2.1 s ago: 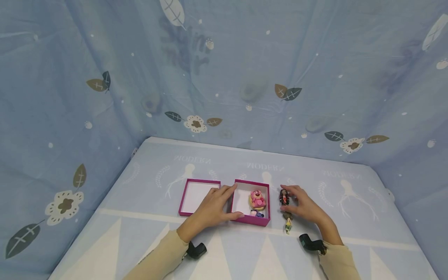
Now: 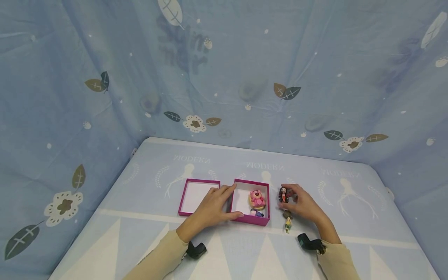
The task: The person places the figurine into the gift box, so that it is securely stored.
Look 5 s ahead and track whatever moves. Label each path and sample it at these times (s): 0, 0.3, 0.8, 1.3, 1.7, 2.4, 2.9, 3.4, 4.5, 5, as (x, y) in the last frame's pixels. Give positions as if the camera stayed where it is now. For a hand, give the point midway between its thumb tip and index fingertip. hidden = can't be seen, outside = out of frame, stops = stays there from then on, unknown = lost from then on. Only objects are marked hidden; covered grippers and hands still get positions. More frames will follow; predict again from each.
black-haired figurine in red and black outfit: (283, 195) (287, 191) (285, 192) (281, 191) (274, 189) (259, 188) (252, 190) (249, 192) (246, 193) (244, 193)
right hand: (279, 195) (282, 192) (281, 192) (276, 192) (269, 189) (253, 188) (247, 191) (244, 193) (241, 195) (239, 194)

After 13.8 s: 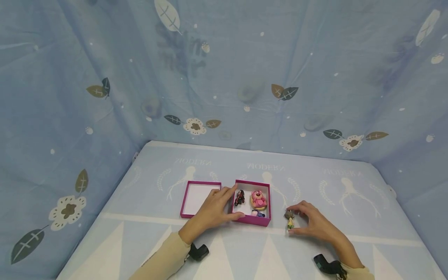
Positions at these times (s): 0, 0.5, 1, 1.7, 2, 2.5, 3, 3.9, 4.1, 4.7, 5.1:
brown-haired figurine in yellow and green outfit: (290, 221) (291, 218) (290, 215) (272, 201) (266, 196) (252, 193) (240, 200) (244, 201) (244, 202) (244, 205) (246, 206)
right hand: (286, 222) (287, 219) (286, 216) (270, 201) (264, 197) (250, 193) (238, 199) (243, 200) (243, 200) (243, 204) (246, 207)

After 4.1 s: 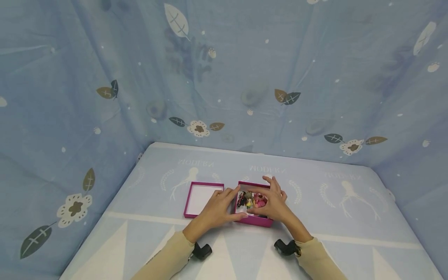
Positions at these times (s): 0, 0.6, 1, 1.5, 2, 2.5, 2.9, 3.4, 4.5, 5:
right hand: (246, 201) (246, 205) (249, 207) stops

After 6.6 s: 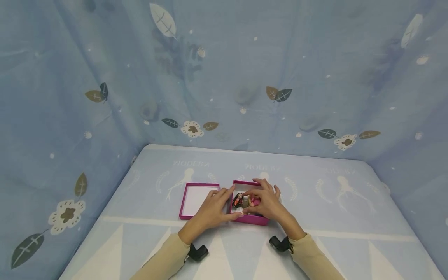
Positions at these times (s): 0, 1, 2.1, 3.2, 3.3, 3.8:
left hand: (237, 200) (236, 200) (198, 184) (184, 202) stops
right hand: (242, 204) (241, 200) (218, 203) (212, 212) stops

